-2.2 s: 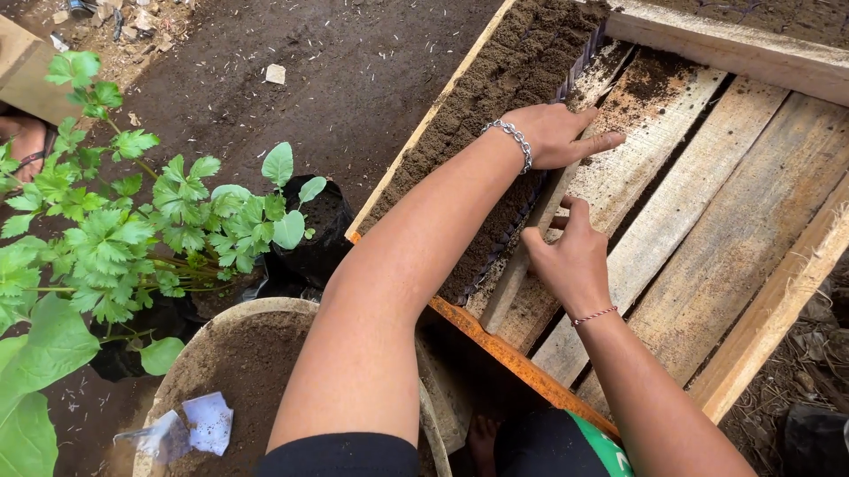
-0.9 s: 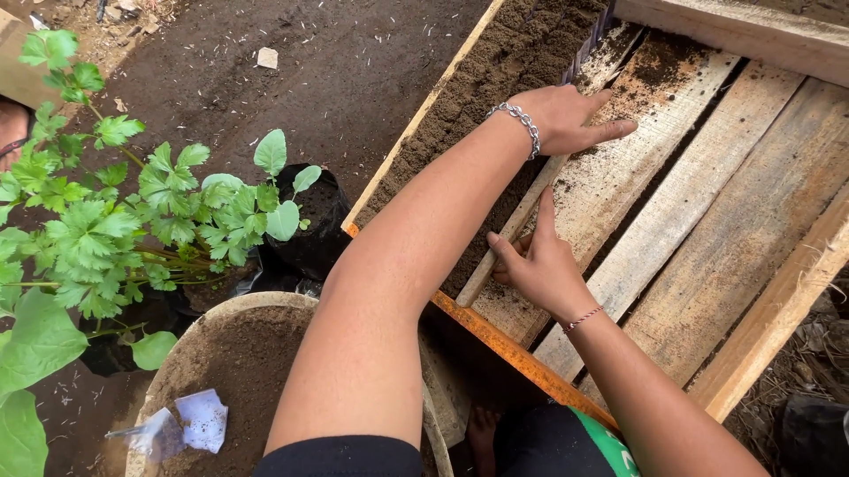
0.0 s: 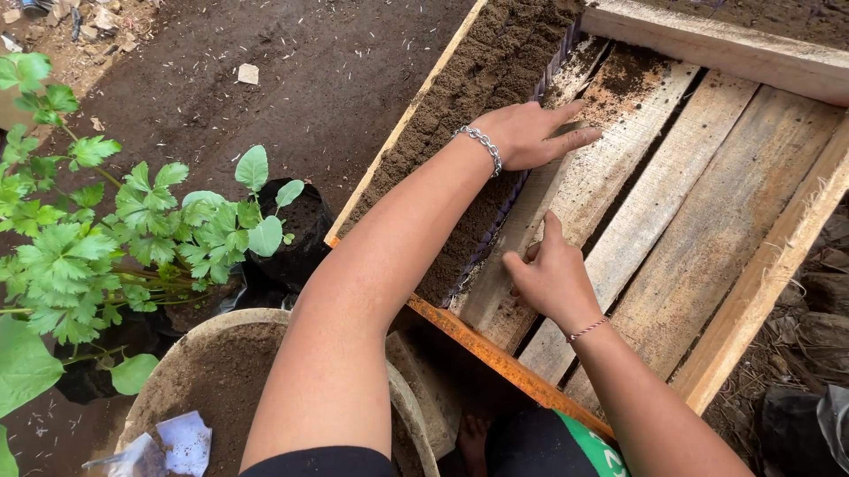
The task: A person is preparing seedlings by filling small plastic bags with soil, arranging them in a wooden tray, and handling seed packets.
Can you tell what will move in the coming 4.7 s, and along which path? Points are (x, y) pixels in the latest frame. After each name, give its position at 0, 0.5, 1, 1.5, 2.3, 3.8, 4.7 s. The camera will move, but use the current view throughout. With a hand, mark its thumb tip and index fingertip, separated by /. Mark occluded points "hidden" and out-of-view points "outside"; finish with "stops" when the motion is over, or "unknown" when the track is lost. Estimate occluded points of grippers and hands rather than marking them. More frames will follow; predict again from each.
flat wooden slat: (520, 228) (571, 209) (568, 205) (570, 204) (569, 206) (509, 223) (522, 225)
left hand: (606, 135)/(586, 109) (598, 124)/(573, 106) (608, 115)/(573, 112) (599, 162)/(540, 163) (598, 149)/(539, 161) (486, 159)/(482, 128) (528, 179)/(539, 138)
right hand: (509, 260)/(543, 218) (552, 240)/(578, 210) (547, 240)/(576, 207) (542, 240)/(576, 205) (549, 238)/(579, 203) (468, 250)/(513, 219) (508, 254)/(536, 224)

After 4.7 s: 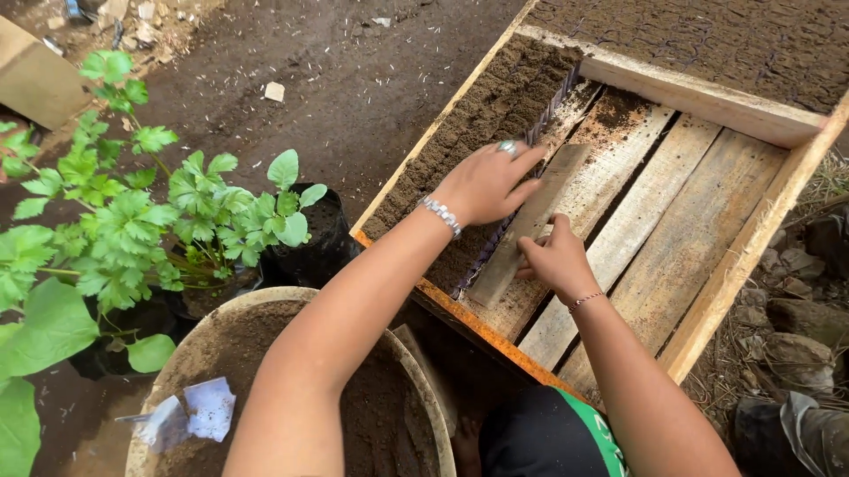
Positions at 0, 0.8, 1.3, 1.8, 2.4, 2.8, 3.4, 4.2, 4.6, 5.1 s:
flat wooden slat: (531, 223) (569, 208) (565, 208) (566, 209) (563, 207) (562, 209) (561, 211) (565, 228) (561, 208) (561, 205)
left hand: (539, 182)/(548, 151) (487, 255)/(484, 241) (487, 253)/(484, 243) (488, 248)/(486, 240) (470, 256)/(469, 251) (479, 258)/(475, 253) (475, 259)/(481, 245) (383, 290)/(378, 265) (392, 348)/(383, 318) (493, 268)/(502, 244)
right hand: (518, 245)/(542, 225) (511, 259)/(506, 247) (506, 263)/(498, 249) (504, 266)/(496, 251) (503, 262)/(494, 257) (502, 268)/(491, 257) (517, 254)/(507, 244) (533, 238)/(567, 207) (510, 236)/(512, 221) (512, 240)/(510, 226)

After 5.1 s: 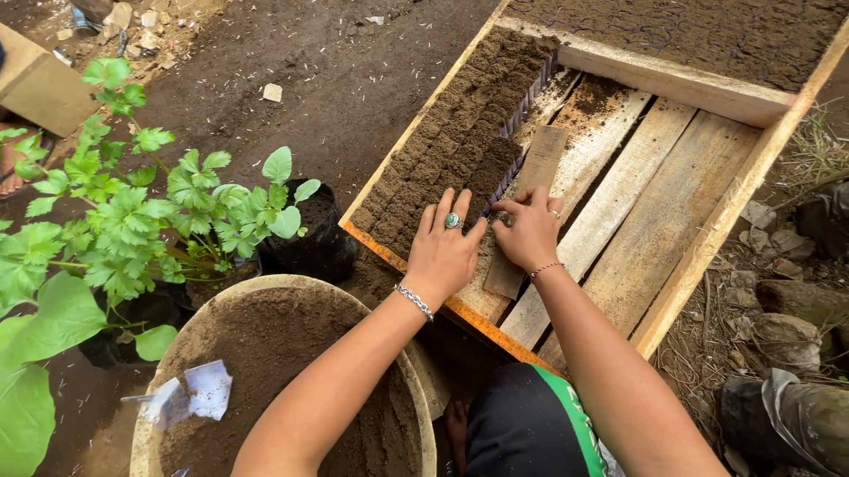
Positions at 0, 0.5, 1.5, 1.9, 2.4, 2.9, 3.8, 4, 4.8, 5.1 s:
flat wooden slat: (533, 186) (536, 183) (679, 435) outside stops
small purplish plastic bag: hidden hidden hidden hidden hidden (211, 404) (249, 356) (237, 390) outside outside
stack of small plastic bags: (208, 388) (208, 388) (208, 388) (208, 388) (211, 391) (240, 430) (254, 342) stops
left hand: (473, 250)/(482, 226) (475, 257)/(481, 230) outside outside/(170, 456) (180, 395)/(176, 395) outside/(188, 475) outside outside outside outside
right hand: (496, 224)/(494, 211) (505, 225)/(521, 200) (637, 468)/(697, 451) (621, 348)/(627, 354) outside (222, 448)/(226, 425) (258, 346)/(249, 337) (236, 377)/(246, 378) outside (273, 451)/(277, 442)

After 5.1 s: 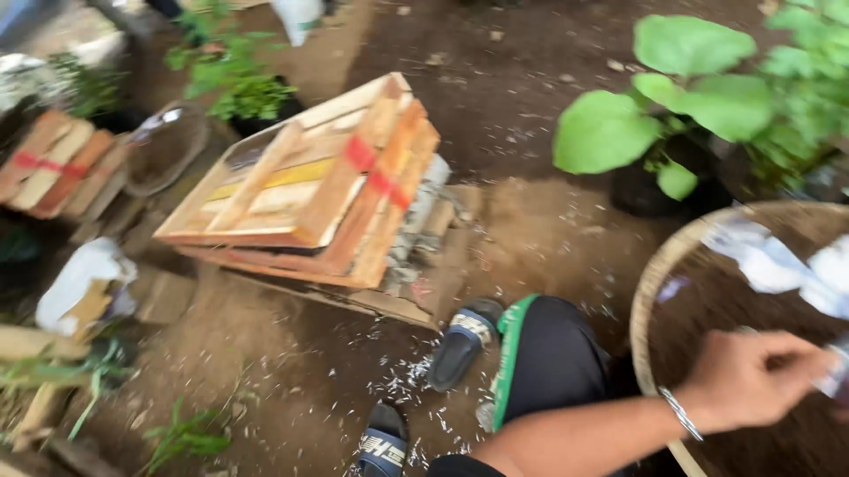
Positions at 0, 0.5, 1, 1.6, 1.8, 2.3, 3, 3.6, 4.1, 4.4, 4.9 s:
small purplish plastic bag: (834, 368) outside outside outside outside outside outside outside outside (801, 327) (828, 415)
left hand: (821, 368)/(828, 365) (843, 370)/(838, 381) outside/(847, 375) outside outside outside outside outside/(843, 368) (824, 351)/(838, 321) (783, 346)/(791, 323) (829, 436)/(817, 415)
right hand: (816, 370)/(805, 365) outside outside outside outside outside outside outside (843, 357)/outside (718, 431)/(719, 389) outside

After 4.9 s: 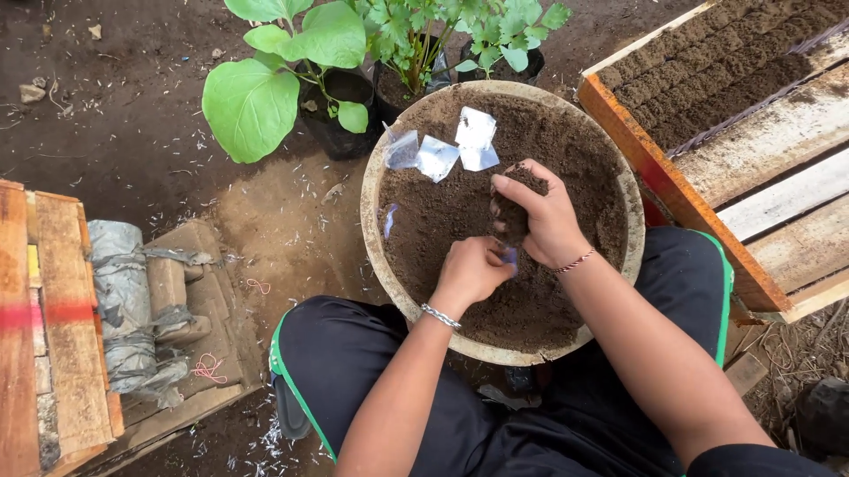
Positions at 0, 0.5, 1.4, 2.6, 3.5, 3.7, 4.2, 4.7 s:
small purplish plastic bag: (508, 258) (485, 241) (456, 231) (488, 254) (505, 214) (495, 239) (461, 244) (453, 238)
left hand: (517, 270)/(508, 257) (499, 254)/(491, 232) (473, 243)/(471, 226) (484, 261)/(475, 238) (476, 250)/(450, 200) (509, 271)/(493, 221) (482, 264)/(475, 238) (473, 253)/(459, 215)
right hand: (497, 176)/(506, 179) (491, 162)/(495, 185) (494, 244)/(498, 236) (489, 195)/(501, 202) (487, 227)/(483, 208) (487, 252)/(474, 235) (495, 238)/(499, 214) (501, 231)/(504, 215)

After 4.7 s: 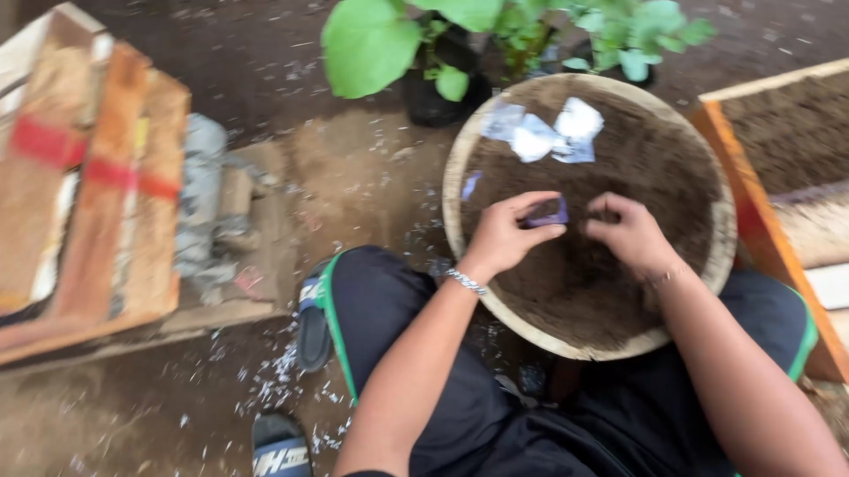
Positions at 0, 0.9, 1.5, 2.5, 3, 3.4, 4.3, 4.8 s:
small purplish plastic bag: (545, 212) (576, 228) (626, 227) outside outside stops
small translucent plastic bag: hidden hidden hidden hidden hidden (576, 142) (598, 218) (604, 243)
left hand: (562, 231)/(557, 192) (591, 238)/(589, 214) (605, 221)/(596, 195) (522, 208)/(512, 174) (578, 205)/(576, 179) (570, 226)/(564, 204) (589, 217)/(580, 199) (591, 220)/(586, 234)
right hand: (581, 224)/(588, 210) (637, 132)/(628, 146) (632, 231)/(635, 220) outside outside (571, 160)/(580, 136) (604, 205)/(601, 199) (595, 230)/(591, 220)

